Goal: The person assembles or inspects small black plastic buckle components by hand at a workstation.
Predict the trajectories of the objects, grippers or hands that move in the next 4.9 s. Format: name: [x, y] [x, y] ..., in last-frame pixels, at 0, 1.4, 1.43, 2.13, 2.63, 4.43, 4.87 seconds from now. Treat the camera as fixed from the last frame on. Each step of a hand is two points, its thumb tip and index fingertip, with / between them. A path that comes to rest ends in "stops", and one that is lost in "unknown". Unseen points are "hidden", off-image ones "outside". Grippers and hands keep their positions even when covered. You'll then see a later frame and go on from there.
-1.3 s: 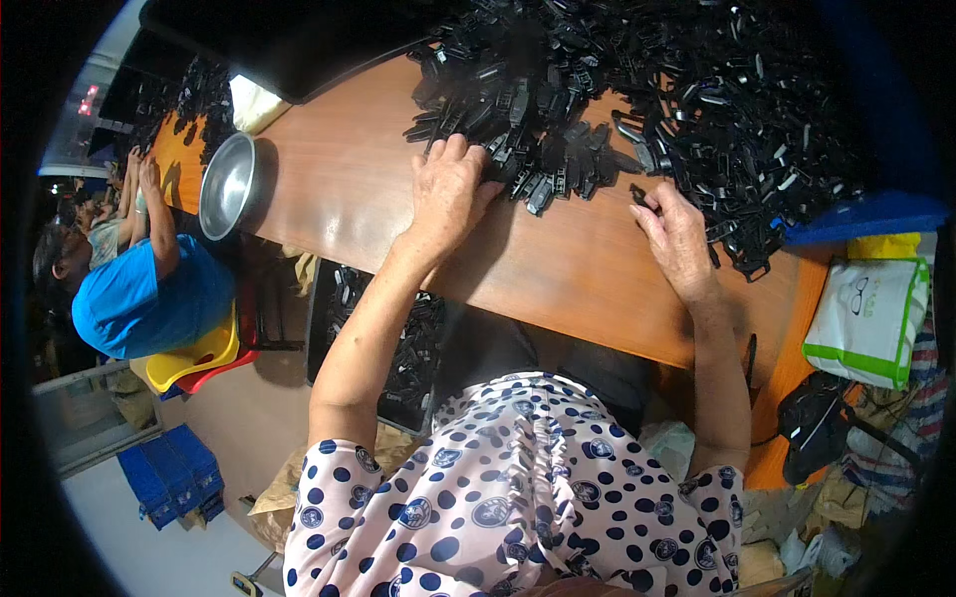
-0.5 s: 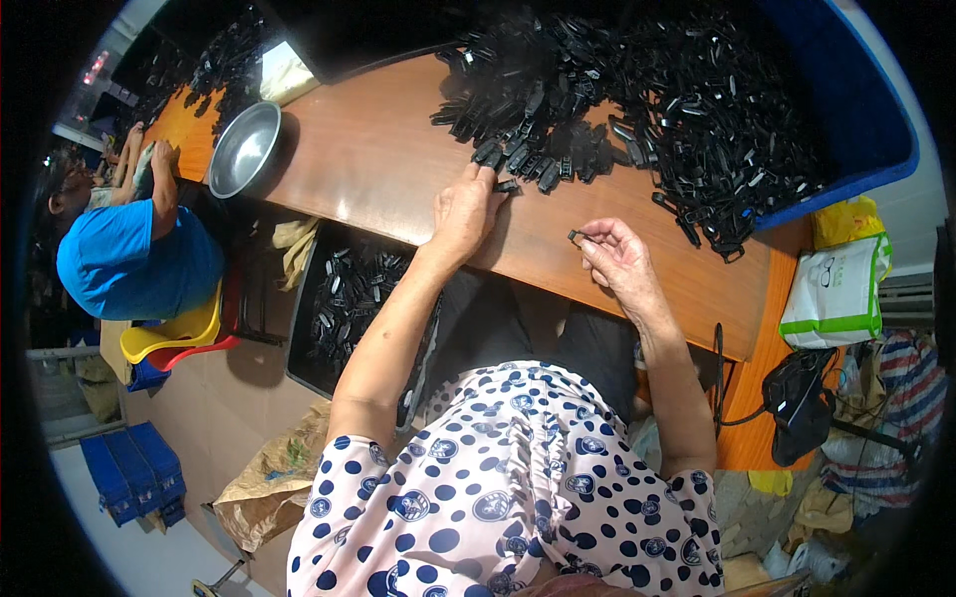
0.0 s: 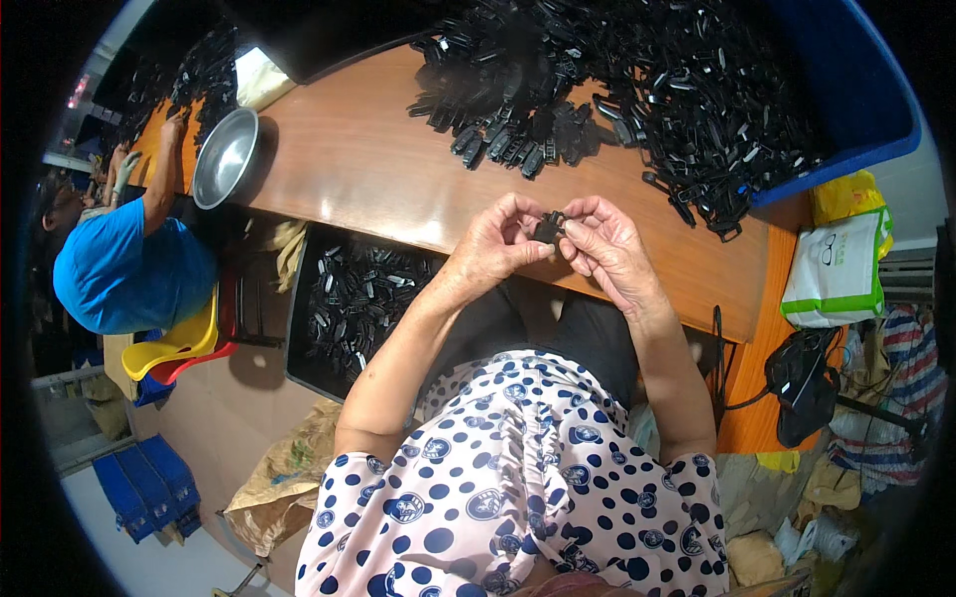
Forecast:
black plastic buckle body: [544, 230] [554, 253] [553, 253] [551, 259] [571, 219] hidden hidden
black plastic buckle loop: [560, 222] [570, 256] [570, 255] [563, 263] [577, 223] hidden hidden
left hand: [553, 242]/[538, 226] [560, 266]/[558, 249] [560, 267]/[558, 251] [554, 266]/[552, 249] [576, 224]/[587, 225] [561, 241]/[567, 218] [561, 248]/[569, 225]
right hand: [571, 223]/[567, 213] [580, 255]/[577, 248] [580, 256]/[577, 249] [569, 257]/[568, 262] [585, 225]/[551, 233] [594, 233]/[595, 222] [590, 234]/[594, 226]

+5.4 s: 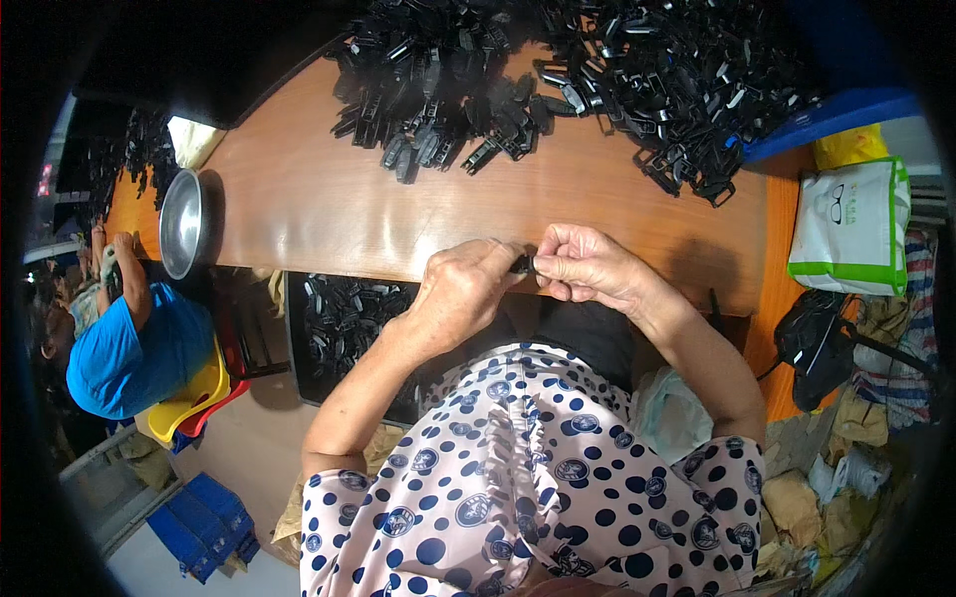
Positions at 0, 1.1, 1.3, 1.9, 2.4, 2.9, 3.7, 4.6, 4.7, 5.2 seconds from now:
black plastic buckle body: hidden hidden [502, 163] [522, 193] [551, 230] [536, 240] [514, 268] hidden hidden hidden
black plastic buckle loop: hidden [656, 176] [642, 180] [599, 212] [570, 239] [550, 243] [526, 272] hidden hidden hidden
left hand: [514, 274]/[520, 250] [471, 150]/[465, 142] [490, 163]/[485, 154] [529, 216]/[509, 210] [545, 245]/[526, 243] [542, 251]/[527, 242] [517, 286]/[520, 271] [333, 296]/[319, 280] [361, 254]/[351, 236] [409, 179]/[402, 169]
right hand: [538, 258]/[543, 258] [666, 187]/[674, 180] [659, 185]/[663, 175] [614, 222]/[606, 193] [583, 240]/[584, 224] [560, 242]/[566, 239] [534, 269]/[509, 267] [576, 124]/[569, 101] [579, 109]/[569, 88] [551, 110]/[548, 93]

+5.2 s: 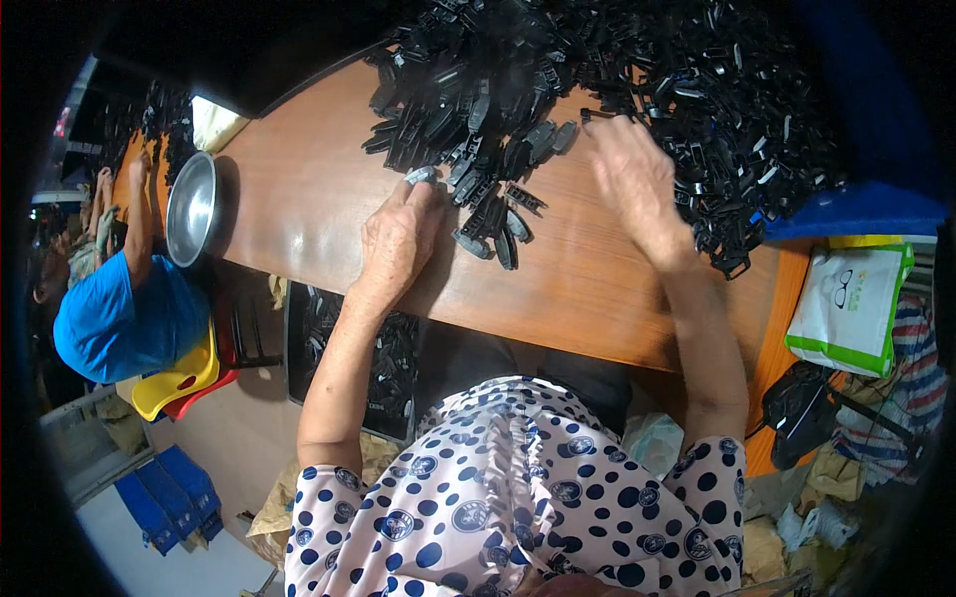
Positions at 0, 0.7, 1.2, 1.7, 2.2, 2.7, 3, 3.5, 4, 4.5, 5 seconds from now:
black plastic buckle body: hidden [420, 230] [424, 253] [456, 275] [517, 303] [554, 322] [562, 328] [550, 339] [530, 351] [551, 308] hidden
black plastic buckle loop: hidden [644, 248] [644, 248] [644, 248] [651, 242] [596, 326] [585, 340] [566, 342] [543, 352] [556, 317] hidden
left hand: [439, 211]/[433, 198] [420, 236]/[423, 217] [421, 255]/[423, 246] [454, 285]/[448, 265] [516, 316]/[514, 290] [550, 339]/[553, 309] [556, 345]/[562, 320] [548, 353]/[549, 332] [535, 364]/[530, 342] [550, 322]/[562, 304] [571, 230]/[574, 224]
right hand: [592, 163]/[592, 145] [637, 139]/[639, 119] [654, 149]/[652, 143] [666, 223]/[661, 198] [655, 252]/[651, 232] [610, 336]/[603, 320] [601, 346]/[592, 331] [578, 352]/[572, 336] [554, 349]/[553, 347] [572, 312]/[529, 321] [620, 216]/[623, 196]

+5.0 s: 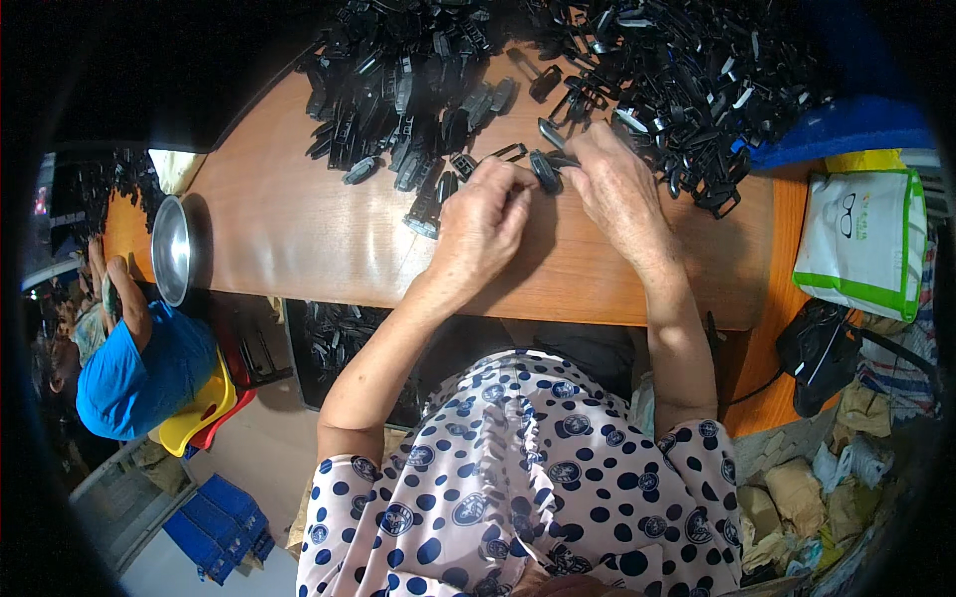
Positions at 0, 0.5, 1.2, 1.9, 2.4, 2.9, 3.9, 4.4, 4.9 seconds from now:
black plastic buckle body: [544, 172] [541, 173] [565, 153] [489, 254] [496, 311] [490, 339] hidden hidden hidden
black plastic buckle loop: hidden hidden hidden [538, 256] [514, 318] [502, 340] hidden hidden hidden
black plastic buckle loop: [508, 154] [508, 154] [508, 154] [508, 154] [508, 154] [508, 154] [508, 154] [508, 114] [544, 195]
left hand: [523, 193]/[525, 187] [532, 187]/[534, 174] [541, 159]/[557, 143] [497, 276]/[495, 241] [491, 327]/[494, 300] [487, 350]/[484, 332] [356, 338]/[341, 321] [512, 199]/[527, 189] [518, 213]/[511, 179]
right hand: [578, 168]/[576, 146] [598, 161]/[602, 150] [621, 185]/[598, 164] [550, 254]/[533, 217] [526, 318]/[513, 298] [504, 335]/[511, 328] [504, 187]/[501, 159] [525, 124]/[522, 105] [558, 200]/[563, 180]

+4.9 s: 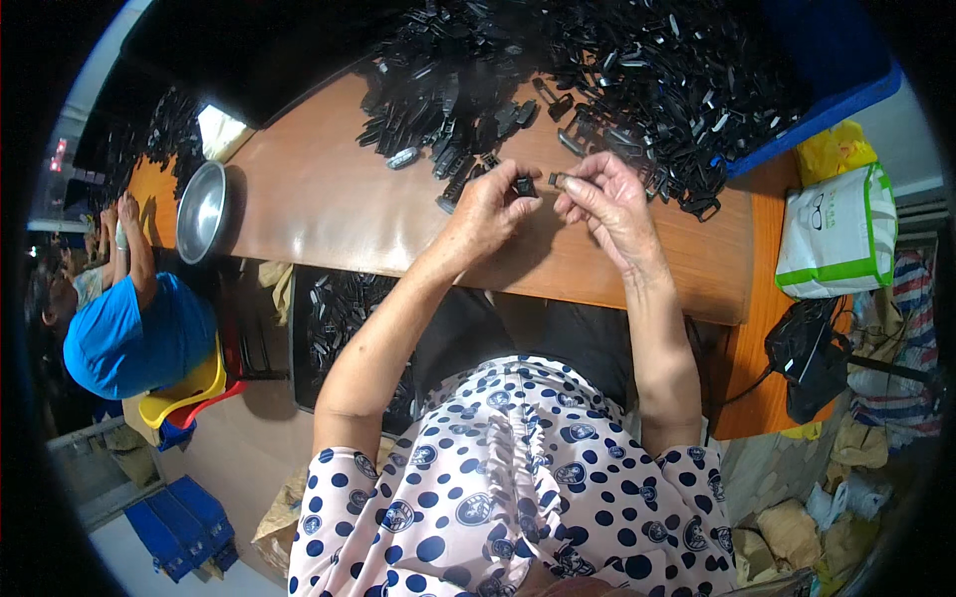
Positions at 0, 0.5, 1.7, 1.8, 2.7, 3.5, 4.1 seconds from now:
black plastic buckle body: [523, 187] [508, 246] [505, 275] [501, 272] hidden hidden hidden
black plastic buckle loop: [559, 181] [531, 248] [519, 283] [515, 282] hidden hidden hidden
black plastic buckle body: [447, 204] [447, 204] [447, 204] [447, 204] [455, 203] [490, 244] [504, 267]
black plastic buckle loop: [571, 143] [571, 143] [571, 143] [571, 143] [574, 124] [514, 254] [515, 270]
left hand: [536, 199]/[532, 172] [522, 253]/[517, 229] [512, 292]/[523, 272] [509, 289]/[523, 274] [445, 213]/[449, 191] [493, 262]/[491, 231] [503, 281]/[500, 256]
right hand: [570, 181]/[574, 169] [551, 240]/[553, 220] [534, 280]/[491, 282] [535, 279]/[484, 285] [579, 138]/[579, 112] [537, 255]/[524, 235] [535, 260]/[537, 251]

